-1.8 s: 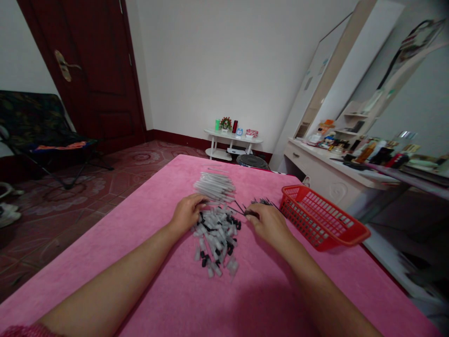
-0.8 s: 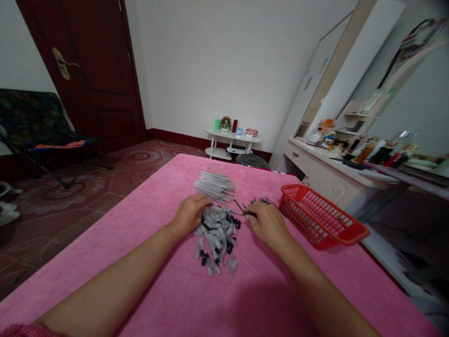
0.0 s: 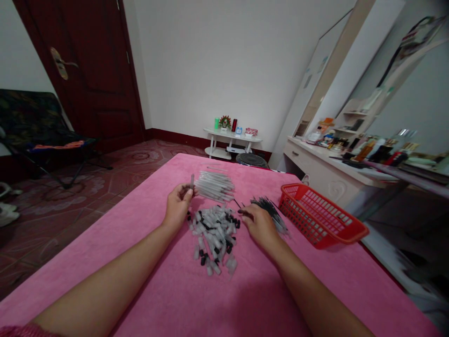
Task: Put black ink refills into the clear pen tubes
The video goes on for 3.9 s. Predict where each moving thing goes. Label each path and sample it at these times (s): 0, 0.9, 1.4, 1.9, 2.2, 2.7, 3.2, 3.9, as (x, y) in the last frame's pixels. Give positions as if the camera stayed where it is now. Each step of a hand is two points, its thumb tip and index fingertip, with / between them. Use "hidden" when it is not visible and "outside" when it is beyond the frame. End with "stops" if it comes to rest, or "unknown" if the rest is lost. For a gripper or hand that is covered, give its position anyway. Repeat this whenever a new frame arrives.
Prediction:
clear pen tube: (192, 184) (212, 207) (215, 208) (215, 208) (215, 208) (216, 210) (217, 211) (221, 212)
black ink refill: (242, 213) (234, 211) (233, 211) (233, 209) (232, 211) stops
left hand: (193, 190)/(194, 187) (210, 208)/(217, 206) (213, 210)/(219, 207) (213, 211)/(220, 208) (214, 212)/(220, 209) stops
right hand: (244, 216)/(239, 212) (237, 212)/(235, 211) (237, 214)/(235, 212) (238, 211)/(236, 206) (237, 213)/(234, 211) (236, 214)/(234, 212) (236, 213)/(235, 217) (235, 213)/(236, 224)

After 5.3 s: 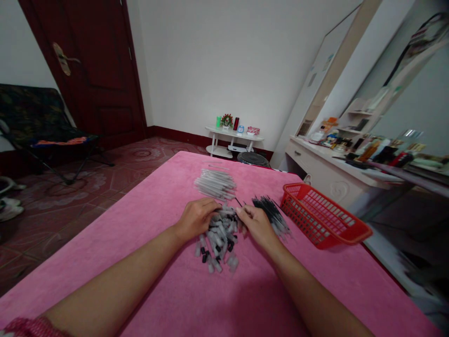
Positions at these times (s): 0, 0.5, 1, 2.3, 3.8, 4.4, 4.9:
clear pen tube: (223, 210) (224, 210) (223, 210) (222, 212) (185, 188) (193, 183) (212, 183)
clear pen cap: hidden hidden hidden hidden hidden (230, 236) (243, 210)
left hand: (217, 213)/(222, 211) (217, 213)/(223, 211) (216, 212)/(221, 210) (220, 217)/(218, 221) (189, 188)/(188, 185) (196, 186)/(199, 182) (212, 187)/(219, 181)
right hand: (237, 209)/(239, 222) (236, 209)/(238, 225) (237, 208)/(237, 224) (230, 216)/(226, 212) (236, 209)/(237, 220) (232, 246)/(232, 241) (242, 210)/(242, 209)

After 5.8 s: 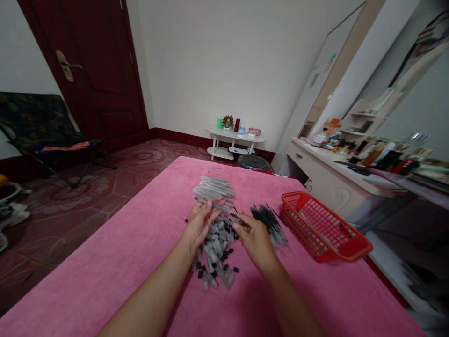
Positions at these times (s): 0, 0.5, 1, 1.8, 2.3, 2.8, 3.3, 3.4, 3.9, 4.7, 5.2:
clear pen tube: (213, 206) (213, 209) (216, 211) (221, 213) (221, 212) (227, 217) (248, 200) (276, 194) (321, 233) stops
clear pen cap: (235, 220) (235, 222) (235, 222) (241, 227) (239, 228) (240, 225) hidden hidden hidden hidden hidden
left hand: (214, 201)/(211, 200) (215, 202)/(212, 199) (219, 204)/(213, 201) (228, 214)/(220, 210) (227, 211)/(220, 207) (225, 208)/(218, 207) (230, 209)/(231, 203) (218, 205)/(221, 199) (200, 211)/(211, 200) (205, 212)/(206, 212) (199, 213)/(205, 211)
right hand: (235, 224)/(233, 216) (236, 223)/(237, 224) (236, 223)/(237, 224) (240, 227)/(240, 233) (238, 227)/(238, 235) (240, 225)/(236, 228) (259, 212)/(256, 213) (283, 208)/(283, 208) (280, 213)/(279, 211) (261, 232)/(260, 234) (251, 229)/(246, 227)

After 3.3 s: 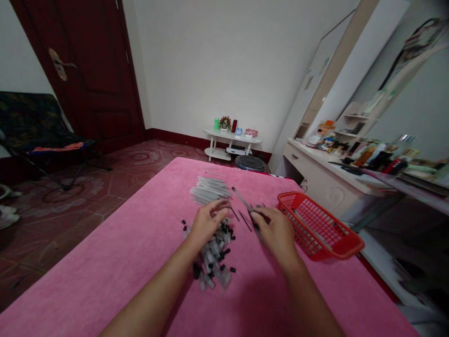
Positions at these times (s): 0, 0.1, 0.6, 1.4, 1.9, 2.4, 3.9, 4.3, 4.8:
clear pen tube: (243, 200) (271, 194) (313, 231) stops
clear pen tube: hidden hidden hidden (206, 213) (205, 213) (208, 207) (221, 218) stops
black ink refill: (245, 221) (245, 221) (245, 221) (245, 221) (241, 225) (237, 223) stops
left hand: (226, 210)/(228, 204) (214, 206)/(217, 200) (197, 212)/(207, 200) (202, 213)/(203, 213) (196, 214)/(202, 212) (203, 208)/(209, 208) (221, 218)/(227, 217) stops
right hand: (255, 212)/(252, 213) (278, 208)/(278, 208) (275, 213)/(274, 211) (257, 232)/(256, 234) (248, 229)/(243, 227) (246, 227)/(240, 226) (238, 225)/(236, 225) (235, 226)/(234, 224) (239, 222)/(236, 219)

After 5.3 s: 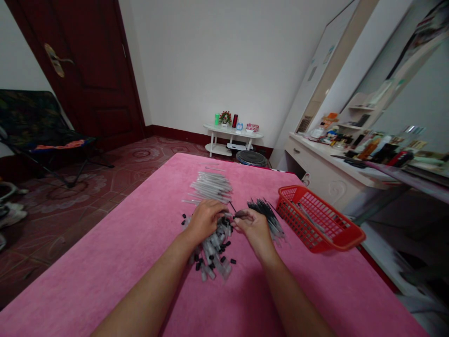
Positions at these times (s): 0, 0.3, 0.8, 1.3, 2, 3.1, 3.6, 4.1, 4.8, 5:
clear pen tube: (224, 213) (225, 214) (225, 216) (227, 217) (227, 217) (227, 218) (227, 218) (205, 192) (200, 193) (201, 193)
left hand: (224, 214)/(229, 214) (224, 215)/(229, 215) (225, 217)/(231, 216) (227, 219)/(233, 219) (227, 218)/(232, 217) (228, 220)/(234, 219) (228, 220)/(234, 219) (209, 195)/(204, 190) (202, 191)/(199, 191) (201, 192)/(199, 191)
right hand: (235, 218)/(237, 216) (235, 218)/(236, 217) (237, 219)/(235, 218) (237, 214)/(237, 223) (235, 215)/(237, 227) (236, 216)/(237, 226) (234, 215)/(237, 229) (224, 238)/(225, 230) (234, 227)/(234, 229) (238, 227)/(239, 229)

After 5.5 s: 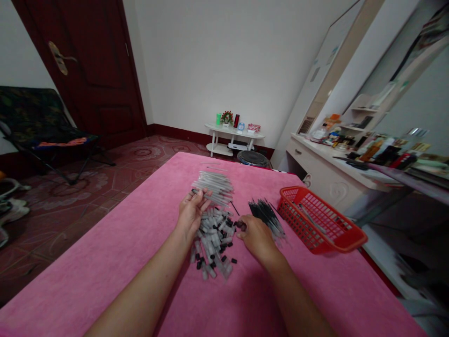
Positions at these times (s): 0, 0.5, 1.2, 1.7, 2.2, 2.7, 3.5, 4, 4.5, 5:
clear pen tube: (201, 193) (203, 195) (207, 198) (215, 202) (225, 207) (224, 208) (222, 207) (236, 209) (301, 205) (314, 220)
clear pen cap: (238, 229) (244, 220) (242, 213) (238, 211) (242, 216) (241, 218) (241, 219) (247, 217) hidden hidden
left hand: (203, 192)/(201, 191) (205, 193)/(202, 192) (206, 193)/(205, 193) (210, 195)/(209, 194) (219, 201)/(216, 200) (221, 201)/(218, 198) (216, 198)/(212, 196) (234, 205)/(234, 204) (199, 202)/(204, 198) (204, 211)/(209, 207)
right hand: (240, 234)/(238, 227) (244, 222)/(246, 223) (244, 209)/(245, 213) (238, 212)/(241, 211) (241, 214)/(238, 216) (239, 215)/(238, 224) (241, 218)/(242, 222) (246, 214)/(242, 218) (306, 204)/(309, 200) (244, 224)/(244, 222)

